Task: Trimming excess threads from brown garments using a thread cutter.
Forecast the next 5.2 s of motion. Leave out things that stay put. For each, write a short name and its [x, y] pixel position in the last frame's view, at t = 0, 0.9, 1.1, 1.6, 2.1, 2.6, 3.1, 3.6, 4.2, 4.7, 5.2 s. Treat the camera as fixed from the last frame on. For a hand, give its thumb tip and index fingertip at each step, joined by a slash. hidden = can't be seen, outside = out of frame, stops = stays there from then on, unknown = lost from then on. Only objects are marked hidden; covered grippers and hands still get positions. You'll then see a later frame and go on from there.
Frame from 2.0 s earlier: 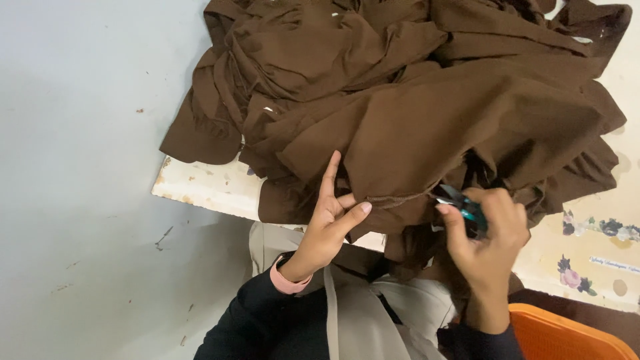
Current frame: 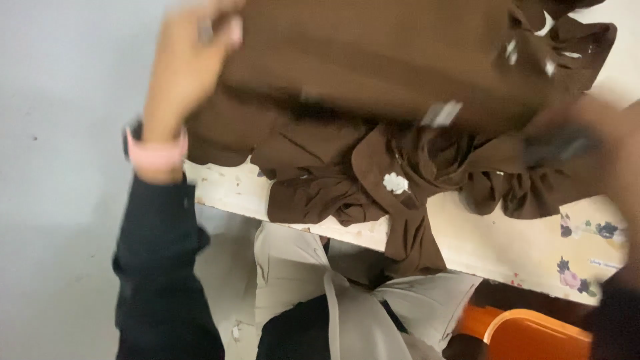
brown garment: [380, 65] [364, 112] [367, 109] [362, 109] [369, 106] [365, 105] stops
teal and black thread cutter: [560, 147] [448, 210] [452, 210] [418, 207] [404, 197] [433, 211] [463, 214] [435, 229] [460, 248] [440, 209] [453, 212]
right hand: [536, 188]/[522, 152] [424, 207]/[440, 185] [435, 211]/[450, 192] [412, 206]/[423, 195] [407, 201]/[413, 194] [408, 200]/[418, 186] [433, 190]/[437, 187] [437, 200]/[439, 201] [444, 225]/[432, 226] [426, 203]/[436, 194] [437, 202]/[446, 193]

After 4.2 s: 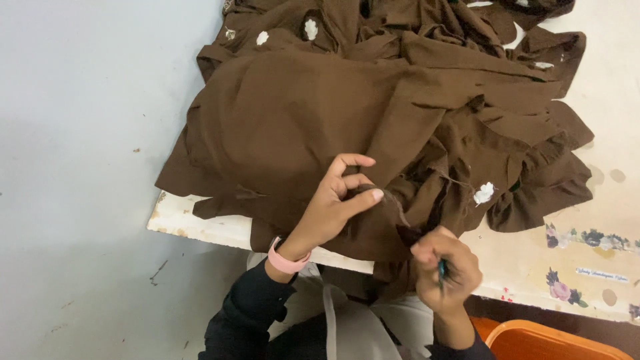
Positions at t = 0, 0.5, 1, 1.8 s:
teal and black thread cutter: [442, 272] [419, 232] [432, 236] [413, 232]
left hand: [378, 194]/[374, 168] [375, 194]/[373, 163] [370, 193]/[367, 164] [357, 187]/[359, 162]
right hand: [424, 250]/[413, 249] [406, 226]/[415, 217] [416, 225]/[425, 215] [399, 226]/[406, 223]

